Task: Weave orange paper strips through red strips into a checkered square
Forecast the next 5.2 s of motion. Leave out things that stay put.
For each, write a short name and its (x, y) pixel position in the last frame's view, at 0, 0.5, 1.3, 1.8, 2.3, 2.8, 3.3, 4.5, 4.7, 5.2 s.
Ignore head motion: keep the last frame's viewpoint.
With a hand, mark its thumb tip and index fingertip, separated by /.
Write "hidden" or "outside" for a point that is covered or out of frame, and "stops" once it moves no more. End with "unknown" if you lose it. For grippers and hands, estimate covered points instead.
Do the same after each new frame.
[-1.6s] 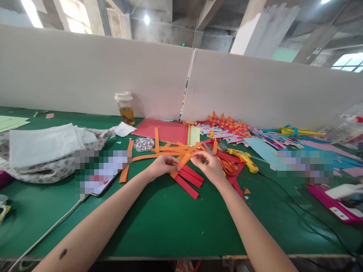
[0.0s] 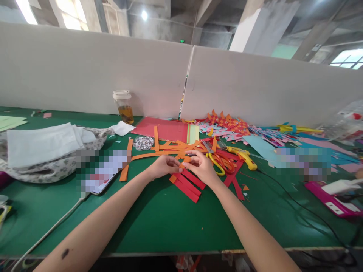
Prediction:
orange paper strip: hidden hidden hidden hidden hidden hidden hidden (213, 148) (211, 155) (203, 164)
left hand: (183, 172)/(181, 168) (184, 167)/(181, 168) (184, 164)/(177, 163) (183, 165)/(177, 163) (184, 166)/(177, 164) (184, 166)/(179, 161) (184, 167)/(179, 164) (184, 165)/(179, 164) (184, 169)/(179, 163) (185, 168)/(180, 166)
right hand: (185, 162)/(186, 154) (193, 160)/(197, 161) (195, 151)/(191, 163) unknown

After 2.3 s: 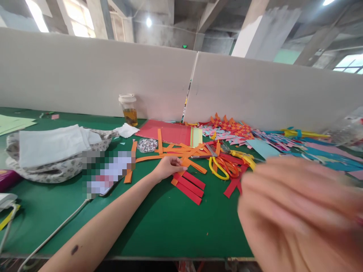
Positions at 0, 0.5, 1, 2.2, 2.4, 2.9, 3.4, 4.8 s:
orange paper strip: hidden hidden hidden (218, 151) (215, 158) (207, 167) (203, 170) (190, 167)
right hand: (266, 173)/(247, 167) (189, 161)/(193, 160) (197, 157)/(200, 157) (219, 152)/(224, 163) (218, 152)/(224, 164) (202, 155)/(200, 158) (199, 157)/(197, 161) (195, 165)/(195, 158)

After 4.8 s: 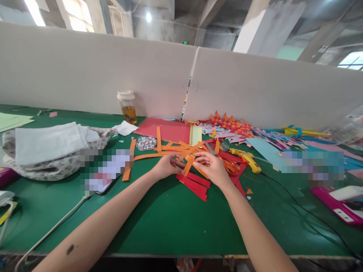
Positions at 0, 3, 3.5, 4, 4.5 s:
orange paper strip: (189, 165) (199, 176) (213, 149) (194, 149) (190, 151)
left hand: (185, 173)/(182, 162) (186, 174)/(184, 168) (187, 174)/(185, 168) (187, 174)/(185, 171) (187, 174)/(185, 171)
right hand: (194, 163)/(194, 156) (213, 234)/(210, 216) (208, 147)/(212, 146) (206, 144)/(206, 145) (235, 154)/(234, 155)

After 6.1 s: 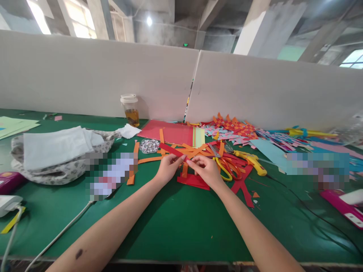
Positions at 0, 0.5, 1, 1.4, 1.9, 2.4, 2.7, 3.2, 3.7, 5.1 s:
red paper strip: (172, 151) (180, 155) (194, 170) (195, 168) (187, 153) (182, 156) (184, 159) (184, 159) (184, 159) (187, 152)
left hand: (185, 156)/(184, 162) (191, 164)/(186, 158) (191, 163)/(188, 159) (188, 163)/(188, 158) (190, 161)/(187, 161) (188, 160)/(185, 156) (184, 155)/(181, 158) (182, 154)/(179, 159) (182, 154)/(178, 158) (189, 160)/(184, 157)
right hand: (189, 161)/(192, 165) (192, 162)/(194, 157) (200, 162)/(190, 161) (193, 165)/(189, 163) (191, 165)/(193, 166) (190, 165)/(190, 162) (190, 165)/(189, 163) (190, 164)/(189, 163) (191, 164)/(189, 164) (193, 163)/(193, 160)

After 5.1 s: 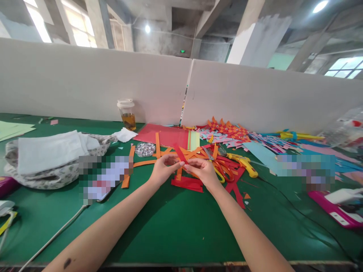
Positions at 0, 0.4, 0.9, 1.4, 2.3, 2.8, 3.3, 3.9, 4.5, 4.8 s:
red paper strip: (181, 155) (176, 158) (176, 158) (170, 154) stops
yellow-handled scissors: (215, 167) (215, 167) (215, 167) (212, 167) (202, 166) (192, 171) stops
left hand: (182, 163)/(178, 160) (181, 161)/(177, 166) (181, 162)/(177, 167) (175, 157)/(173, 162) (175, 155)/(173, 160) (177, 158)/(176, 160) stops
right hand: (186, 166)/(186, 163) (183, 170)/(185, 165) (183, 170)/(185, 162) (219, 166)/(223, 162) (194, 163)/(200, 163) (187, 172)/(195, 165) stops

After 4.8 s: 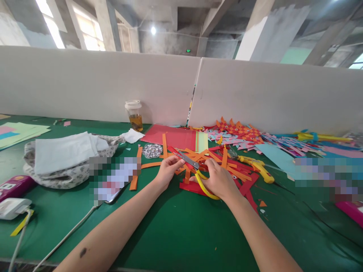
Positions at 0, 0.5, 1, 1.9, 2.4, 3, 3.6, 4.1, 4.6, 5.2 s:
red paper strip: (178, 156) (178, 156) (180, 155) (182, 159) (182, 161) (186, 166) (195, 188) (195, 167) (196, 188) (185, 162)
yellow-handled scissors: (200, 174) (201, 173) (202, 172) (202, 173) (201, 173) (202, 173) (211, 166) (222, 160) (209, 168) (200, 174)
left hand: (185, 160)/(185, 163) (185, 161)/(184, 164) (185, 161)/(183, 159) (179, 155)/(179, 157) (179, 155)/(179, 158) (185, 160)/(184, 164) (197, 177)/(194, 179) (194, 171)/(191, 165) (198, 179)/(197, 179) (182, 158)/(181, 160)
right hand: (194, 174)/(204, 170) (195, 173)/(206, 170) (196, 172)/(207, 168) (197, 173)/(208, 171) (196, 174)/(206, 172) (197, 173)/(206, 169) (197, 169)/(204, 166) (204, 162)/(214, 162) (196, 173)/(203, 165) (197, 173)/(204, 167)

